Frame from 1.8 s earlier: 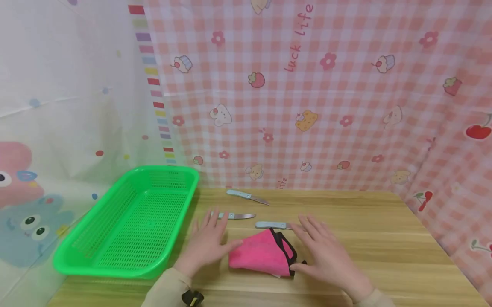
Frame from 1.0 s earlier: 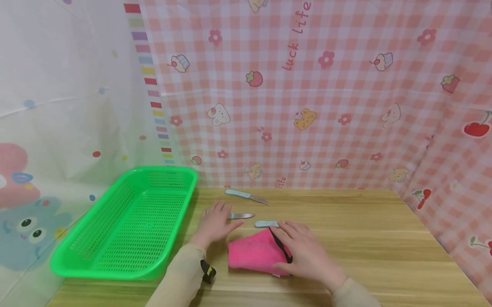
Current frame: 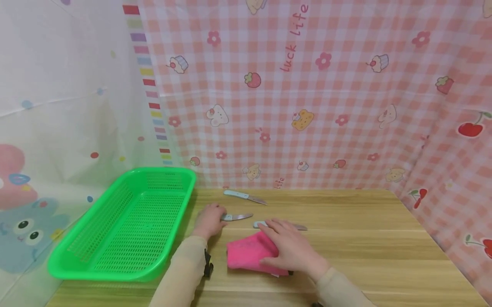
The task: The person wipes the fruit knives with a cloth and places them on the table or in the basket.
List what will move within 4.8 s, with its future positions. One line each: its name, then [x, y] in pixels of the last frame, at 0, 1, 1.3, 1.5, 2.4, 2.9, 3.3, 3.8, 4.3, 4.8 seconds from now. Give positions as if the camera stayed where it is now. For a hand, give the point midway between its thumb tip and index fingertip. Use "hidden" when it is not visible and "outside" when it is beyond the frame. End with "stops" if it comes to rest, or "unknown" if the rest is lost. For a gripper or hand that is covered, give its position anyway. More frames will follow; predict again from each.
light blue handled fruit knife: [231, 217] [231, 215] [232, 214] [233, 214] [235, 214] [239, 214] [243, 212] [245, 212] [250, 218] [249, 226]
pink cloth with black trim: [255, 253] [255, 253] [255, 253] [247, 255] [248, 259] [262, 256] [277, 239] [284, 222] [276, 222] [269, 222]
left hand: [226, 217] [226, 218] [228, 216] [228, 216] [231, 215] [238, 214] [241, 212] [245, 212] [249, 218] [251, 220]
right hand: [258, 238] [249, 244] [245, 246] [243, 249] [246, 251] [258, 249] [272, 232] [281, 218] [272, 218] [266, 218]

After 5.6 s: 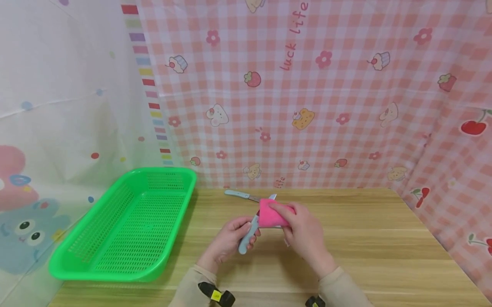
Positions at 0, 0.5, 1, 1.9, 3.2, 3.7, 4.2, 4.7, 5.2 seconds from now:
pink cloth with black trim: [274, 215] [281, 207] [289, 202] [289, 214] [274, 216] [287, 209] [295, 209] [289, 219] [271, 224]
right hand: [273, 211] [280, 203] [288, 199] [288, 210] [275, 211] [285, 205] [293, 206] [287, 214] [273, 219]

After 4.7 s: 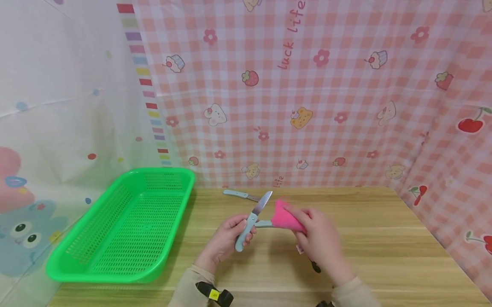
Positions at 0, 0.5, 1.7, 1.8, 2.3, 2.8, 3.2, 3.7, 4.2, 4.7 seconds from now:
light blue handled fruit knife: [252, 219] [251, 222] [256, 220] [256, 220] [254, 221] [252, 218] [248, 213] [247, 210] [251, 210] [253, 210]
pink cloth with black trim: [288, 218] [270, 223] [280, 207] [282, 206] [293, 206] [300, 209] [300, 209] [300, 210] [303, 208] [303, 208]
left hand: [251, 217] [252, 218] [253, 219] [253, 219] [253, 218] [251, 217] [247, 212] [247, 209] [248, 210] [244, 209]
right hand: [286, 214] [271, 218] [279, 203] [280, 203] [291, 202] [299, 206] [299, 206] [299, 206] [303, 204] [303, 204]

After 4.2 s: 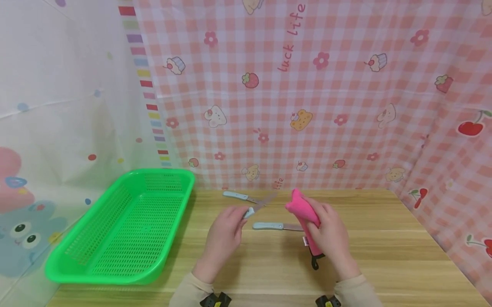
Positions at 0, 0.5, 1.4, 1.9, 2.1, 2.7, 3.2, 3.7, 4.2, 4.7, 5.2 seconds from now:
light blue handled fruit knife: [251, 211] [252, 212] [259, 216] stops
pink cloth with black trim: [303, 210] [303, 209] [274, 221] [287, 217] [290, 216] [299, 212] [302, 208] [280, 221] [277, 223] [279, 221] [291, 217]
right hand: [303, 206] [303, 206] [277, 219] [287, 214] [291, 213] [300, 209] [302, 206] [281, 217] [278, 219] [281, 218] [292, 213]

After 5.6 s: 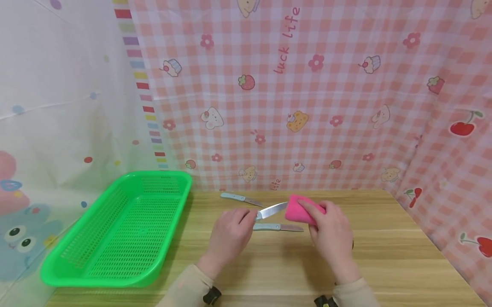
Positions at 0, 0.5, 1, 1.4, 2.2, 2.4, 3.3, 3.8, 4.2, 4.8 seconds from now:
light blue handled fruit knife: [259, 215] [260, 211] [261, 211] [262, 215] [261, 215] [261, 215] [257, 188] [224, 167] [187, 160] [147, 175]
pink cloth with black trim: [300, 211] [299, 210] [279, 222] [277, 223] [293, 214] [300, 211] [308, 210] stops
left hand: [253, 212] [255, 209] [257, 209] [258, 212] [257, 211] [257, 210] [252, 188] [221, 168] [186, 163] [149, 177]
right hand: [302, 209] [302, 208] [281, 217] [279, 219] [296, 212] [303, 208] [310, 207] stops

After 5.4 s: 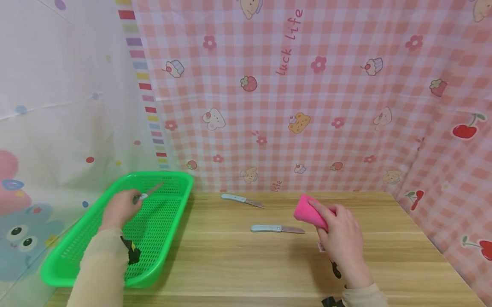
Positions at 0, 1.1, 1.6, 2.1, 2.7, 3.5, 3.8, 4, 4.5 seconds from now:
light blue handled fruit knife: [144, 196] [141, 222] [141, 224] [139, 226] stops
left hand: [146, 197] [143, 220] [140, 222] unknown

